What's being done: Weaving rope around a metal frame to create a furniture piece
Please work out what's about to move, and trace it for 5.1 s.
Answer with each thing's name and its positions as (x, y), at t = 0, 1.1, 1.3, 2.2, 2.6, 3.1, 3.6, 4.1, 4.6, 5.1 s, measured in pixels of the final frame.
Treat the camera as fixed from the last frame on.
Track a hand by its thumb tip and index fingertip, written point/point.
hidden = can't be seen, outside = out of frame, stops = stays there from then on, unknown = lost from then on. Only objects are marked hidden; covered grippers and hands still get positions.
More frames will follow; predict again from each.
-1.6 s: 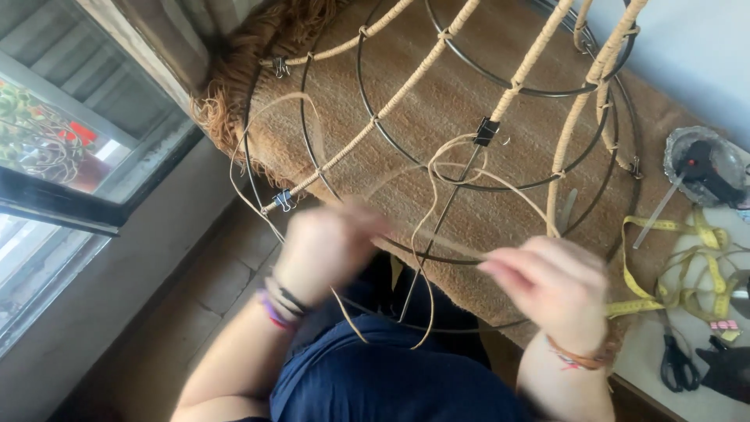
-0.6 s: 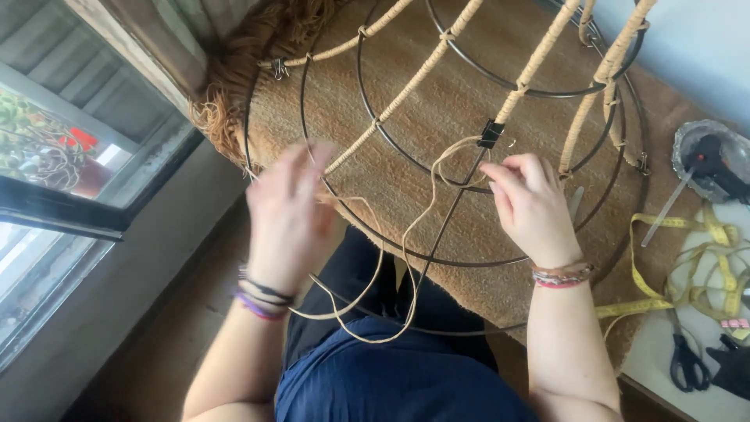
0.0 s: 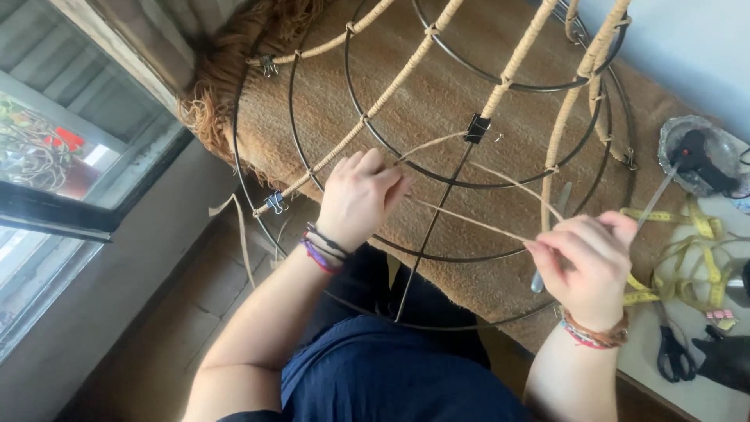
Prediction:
tan rope strand: (463, 218) (449, 174) (437, 244) (432, 245) (435, 244) (412, 213) (400, 242) (454, 160) (452, 152) (467, 137)
black binder clip: (477, 128) (477, 128) (477, 128) (477, 128) (477, 128) (477, 128) (478, 142) (612, 118) (620, 66) (620, 66)
left hand: (409, 178)/(396, 179) (438, 274)/(449, 222) (367, 226)/(372, 223) (354, 241)/(377, 228) (382, 239)/(395, 229) (299, 191)/(303, 193) (455, 168)/(453, 130) (464, 164)/(444, 177) (425, 140)/(419, 143) (463, 139)/(447, 144)
right hand: (527, 236)/(534, 242) (448, 269)/(466, 276) (511, 262)/(520, 259) (486, 267)/(504, 270) (475, 262)/(481, 262) (499, 253)/(502, 251) (496, 157)/(495, 134) (618, 134)/(612, 146) (662, 103)/(620, 114) (485, 145)/(481, 148)

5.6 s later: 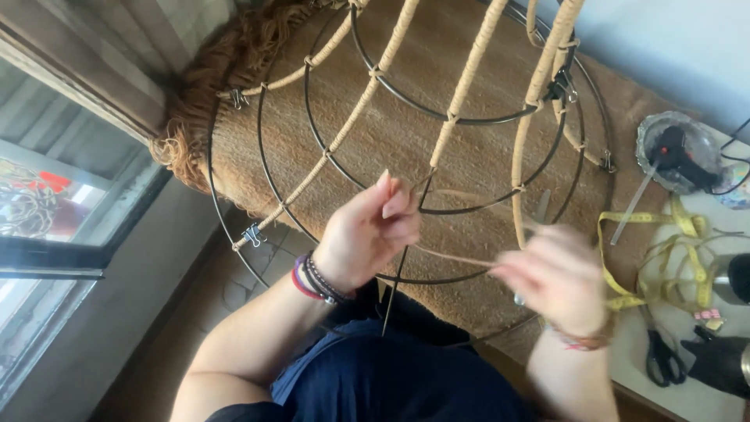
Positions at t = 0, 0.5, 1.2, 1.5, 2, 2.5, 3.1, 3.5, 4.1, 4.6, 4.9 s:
tan rope strand: (445, 254) (446, 180) (424, 113) (453, 188) (451, 250) (397, 183) (421, 224) (448, 214) (421, 188) (420, 188) (439, 206)
left hand: (383, 172)/(383, 210) (394, 179)/(394, 175) (429, 154)/(419, 165) (408, 162)/(399, 154) (402, 207)/(410, 197) (396, 193)/(400, 186) (412, 148)/(404, 158) (408, 196)/(397, 205) (400, 204)/(403, 179) (402, 206)/(409, 195) (400, 202)/(404, 196)
right hand: (494, 266)/(498, 262) (483, 217)/(480, 212) (442, 160)/(426, 145) (472, 214)/(467, 212) (589, 262)/(599, 267) (448, 190)/(451, 156) (441, 182)/(428, 157) (465, 246)/(455, 244) (492, 243)/(495, 232) (450, 194)/(454, 191) (429, 253)/(431, 250)

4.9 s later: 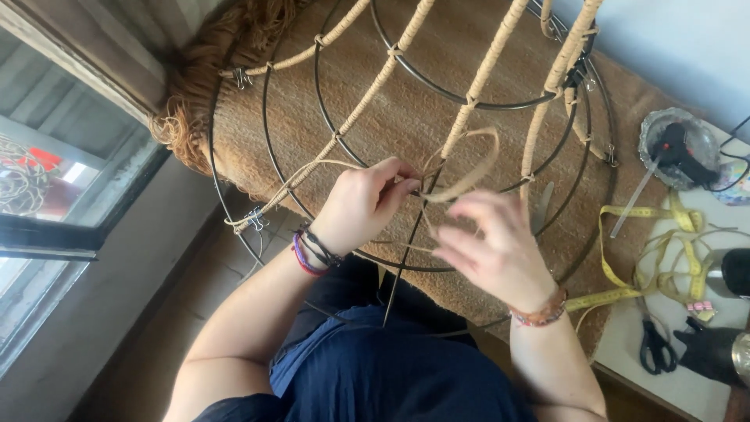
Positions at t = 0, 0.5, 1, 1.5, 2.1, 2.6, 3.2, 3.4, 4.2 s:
tan rope strand: (451, 190) (436, 206) (440, 222) (446, 214) (480, 195) (441, 167) (451, 180) (450, 184) (424, 204)
left hand: (412, 185)/(415, 179) (428, 223)/(412, 237) (412, 198)/(421, 178) (404, 187)/(404, 188) (404, 181)/(402, 186) (434, 176)/(441, 178) (439, 194)/(453, 187) (444, 194)/(454, 189) (449, 149)/(432, 148)
right hand: (437, 238)/(440, 234) (442, 198)/(463, 195) (469, 191)/(484, 157) (466, 269)/(480, 285) (538, 181)/(527, 188) (462, 172)/(457, 167) (467, 181)/(463, 169) (437, 159)/(439, 160) (466, 155)/(459, 155)

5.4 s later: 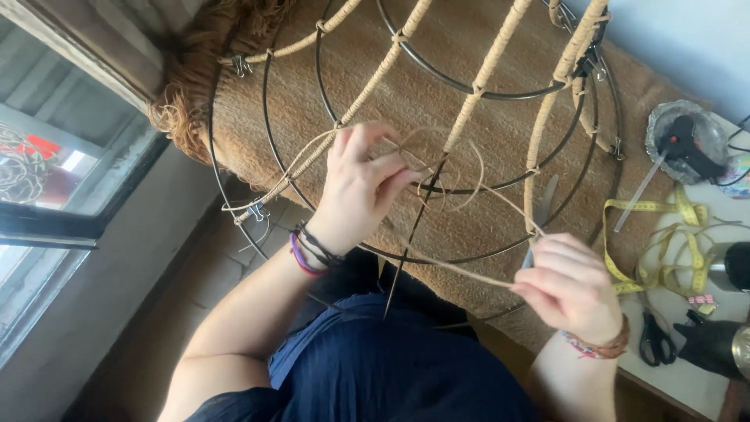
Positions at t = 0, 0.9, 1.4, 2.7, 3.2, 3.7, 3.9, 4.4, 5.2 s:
tan rope strand: (439, 188) (416, 155) (423, 192) (435, 164) (439, 179) (438, 185) (457, 166) (426, 164) (423, 188)
left hand: (419, 174)/(408, 169) (422, 179)/(407, 190) (447, 139)/(424, 141) (426, 175)/(444, 184) (412, 185)/(421, 200) (392, 177)/(403, 191) (406, 184)/(413, 197) (414, 167)/(402, 167) (403, 145)/(403, 130)
right hand: (509, 284)/(516, 283) (470, 156)/(484, 136) (450, 164)/(441, 170) (435, 208)/(444, 191) (443, 289)/(428, 229) (544, 209)/(542, 219) (503, 290)/(490, 288) (448, 159)/(442, 141) (453, 185)/(443, 187)

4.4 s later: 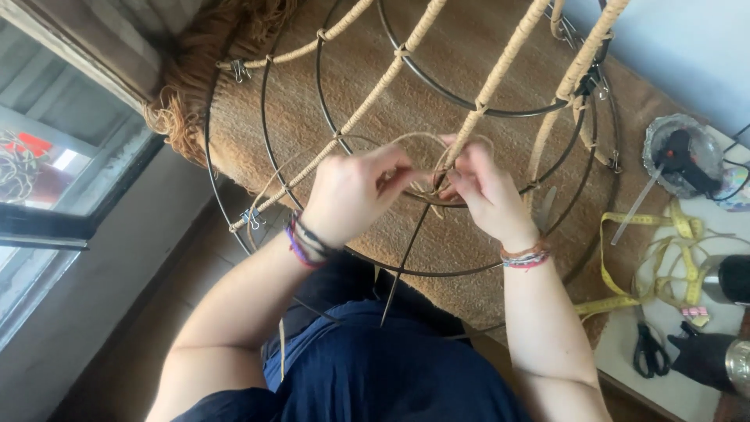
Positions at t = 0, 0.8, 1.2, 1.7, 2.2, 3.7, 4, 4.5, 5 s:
tan rope strand: (428, 170) (424, 193) (429, 192) (436, 183) (441, 189) (428, 188) (437, 192) (435, 189) (439, 214)
left hand: (416, 173)/(404, 172) (404, 149)/(405, 135) (442, 143)/(433, 141) (425, 166)/(430, 139) (445, 218)/(452, 223) (436, 151)/(437, 149) (435, 216)/(433, 218) (450, 199)/(431, 192) (429, 191)/(432, 188)
right hand: (449, 165)/(444, 147) (453, 190)/(443, 192) (471, 164)/(469, 152) (467, 177)/(469, 180) (449, 249)/(452, 257) (450, 180)/(449, 178) (444, 231)/(441, 232) (422, 228)/(421, 222) (574, 102)/(595, 65)

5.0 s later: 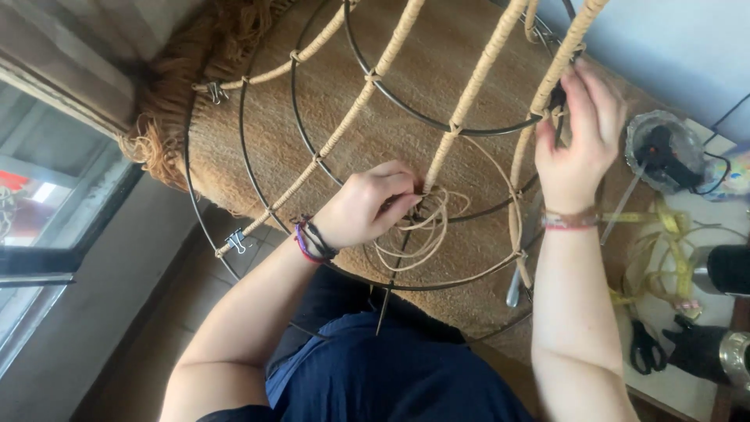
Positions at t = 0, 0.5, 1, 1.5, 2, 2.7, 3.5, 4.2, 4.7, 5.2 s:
tan rope strand: (422, 225) (412, 232) (418, 233) (419, 230) (421, 231) (417, 209) (406, 199) (411, 215) (418, 214) (414, 228)
black binder clip: (559, 96) (563, 100) (451, 183) (443, 183) (431, 190) (424, 177) stops
left hand: (411, 202)/(414, 199) (407, 200)/(399, 197) (411, 191)/(411, 192) (411, 193)/(407, 196) (413, 194)/(410, 198) (364, 252)/(367, 229) (369, 170)/(368, 165) (418, 258)/(415, 254) (352, 252)/(358, 245) (395, 394)/(413, 325)
right hand: (546, 108)/(562, 72) (567, 112)/(583, 94) (459, 192)/(459, 181) (453, 186)/(452, 180) (442, 193)/(441, 185) (456, 250)/(454, 240) (429, 208)/(429, 208) (427, 270)/(423, 252) (447, 293)/(462, 294) (454, 309)/(454, 303)

